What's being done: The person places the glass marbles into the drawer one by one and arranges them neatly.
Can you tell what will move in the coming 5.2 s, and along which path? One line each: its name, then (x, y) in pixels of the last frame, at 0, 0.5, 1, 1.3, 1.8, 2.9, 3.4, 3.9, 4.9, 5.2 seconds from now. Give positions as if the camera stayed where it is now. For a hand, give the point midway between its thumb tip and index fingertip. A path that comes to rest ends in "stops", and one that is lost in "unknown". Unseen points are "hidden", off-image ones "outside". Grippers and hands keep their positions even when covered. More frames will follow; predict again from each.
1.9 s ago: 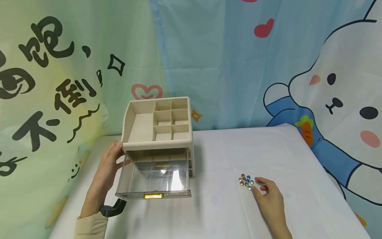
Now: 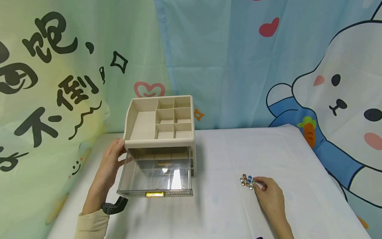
clear greenish glass marble: (254, 182) (257, 179) (256, 174) (253, 170) (241, 165) (215, 159) (199, 161) (182, 165) (172, 175) (168, 182)
right hand: (257, 180) (260, 178) (259, 172) (256, 168) (244, 164) (219, 159) (204, 161) (189, 166) (177, 176) (175, 183)

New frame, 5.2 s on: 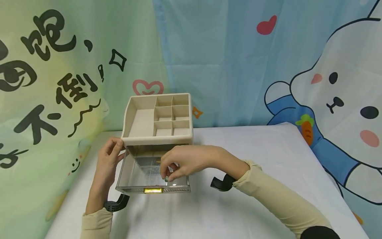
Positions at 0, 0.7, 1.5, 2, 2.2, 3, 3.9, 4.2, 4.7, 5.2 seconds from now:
right hand: (173, 180) (174, 183) (176, 183) (175, 182) (176, 182) (188, 178) (205, 168) (211, 169) (224, 170) (238, 174)

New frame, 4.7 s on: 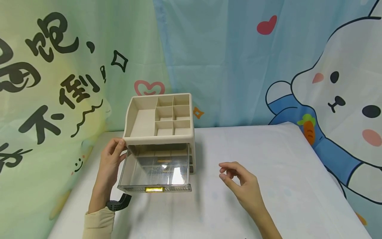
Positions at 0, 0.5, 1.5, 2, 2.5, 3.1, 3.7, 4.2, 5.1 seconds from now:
clear greenish glass marble: hidden hidden (250, 184) (250, 184) (250, 184) (250, 184) (249, 184) (250, 184) (245, 175)
right hand: (224, 170) (239, 173) (258, 178) (258, 179) (255, 181) (254, 182) (253, 183) (254, 184) (249, 174)

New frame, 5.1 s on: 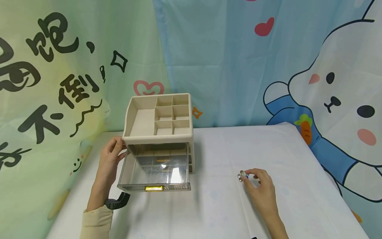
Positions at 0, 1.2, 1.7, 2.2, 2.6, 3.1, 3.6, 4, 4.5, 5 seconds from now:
clear greenish glass marble: (244, 174) (215, 154) (202, 154) (192, 156) (187, 155) (178, 158) (169, 161) (167, 165) (163, 167) (164, 167)
right hand: (247, 173) (219, 155) (207, 155) (197, 157) (192, 157) (184, 160) (176, 161) (173, 165) stops

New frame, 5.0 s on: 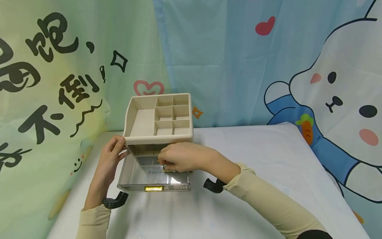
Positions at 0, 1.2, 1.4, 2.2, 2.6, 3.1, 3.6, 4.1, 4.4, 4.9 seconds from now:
clear greenish glass marble: (164, 167) (169, 166) (169, 167) (168, 180) hidden hidden hidden hidden hidden hidden
right hand: (171, 166) (173, 169) (174, 169) (176, 167) (175, 168) (174, 168) (179, 165) (190, 165) (199, 161) (225, 148)

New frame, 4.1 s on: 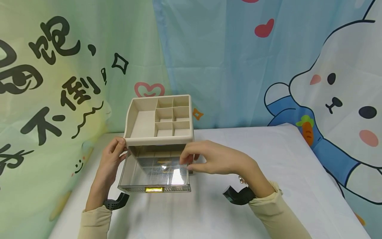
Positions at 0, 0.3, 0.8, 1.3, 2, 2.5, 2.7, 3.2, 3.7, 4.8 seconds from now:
blue glass marble: hidden hidden hidden (248, 175) (248, 175) (248, 175) (248, 175) (248, 175) (248, 175) (235, 165)
right hand: (190, 166) (199, 162) (224, 149) (243, 154) (250, 163) (250, 169) (251, 170) (252, 173) (251, 173) (239, 166)

